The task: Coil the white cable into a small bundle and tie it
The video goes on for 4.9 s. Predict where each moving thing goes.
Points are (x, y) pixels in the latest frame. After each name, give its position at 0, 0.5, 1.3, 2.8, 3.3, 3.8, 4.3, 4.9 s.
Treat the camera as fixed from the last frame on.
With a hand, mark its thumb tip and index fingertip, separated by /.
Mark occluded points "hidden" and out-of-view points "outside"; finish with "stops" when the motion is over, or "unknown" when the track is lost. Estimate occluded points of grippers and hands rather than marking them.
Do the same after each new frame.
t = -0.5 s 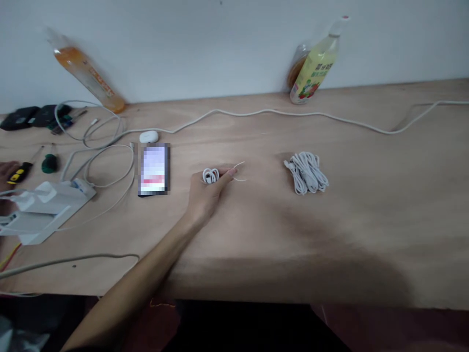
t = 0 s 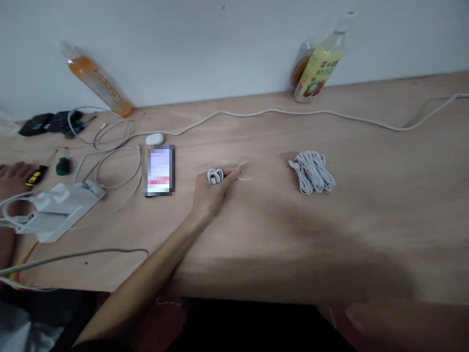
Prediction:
white USB cable: (215, 176) (218, 179) (227, 185) (248, 192) (253, 189) (252, 186) (254, 183) (255, 184)
left hand: (242, 170)/(239, 176) (240, 175)/(239, 182) (222, 167)/(239, 162) (250, 174)/(258, 166) (256, 190)/(264, 166) (258, 185)/(255, 168) (255, 182)/(253, 169) (256, 181)/(242, 171)

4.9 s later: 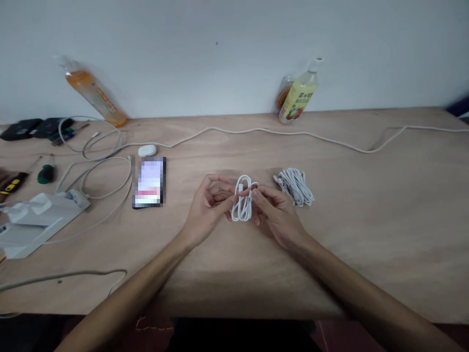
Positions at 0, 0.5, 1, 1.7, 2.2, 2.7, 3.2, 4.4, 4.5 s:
white USB cable: (243, 198) (241, 198) (245, 194) (243, 193) (246, 191) (249, 185) (255, 187) (245, 202) (245, 200)
left hand: (243, 196)/(231, 185) (244, 198)/(235, 202) (244, 201)/(240, 201) (241, 189)/(233, 205) (238, 186)/(230, 203) (238, 186)/(235, 188) (234, 186)/(237, 185) (237, 202)/(233, 202) (238, 196)/(233, 204)
right hand: (249, 191)/(237, 199) (245, 192)/(237, 200) (248, 187)/(239, 196) (254, 182)/(245, 194) (264, 177)/(256, 185) (267, 173)/(261, 177) (269, 172)/(265, 177) (259, 183)/(251, 196) (260, 181)/(252, 193)

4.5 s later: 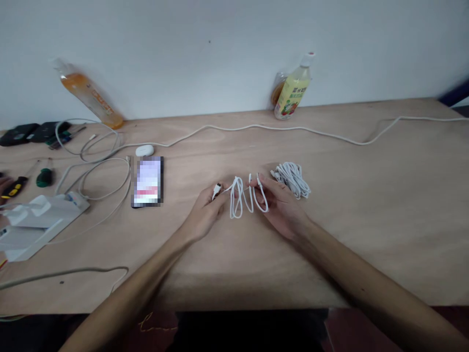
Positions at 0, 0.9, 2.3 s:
right hand: (255, 175)/(248, 188) (255, 178)/(250, 195) (259, 171)/(258, 184)

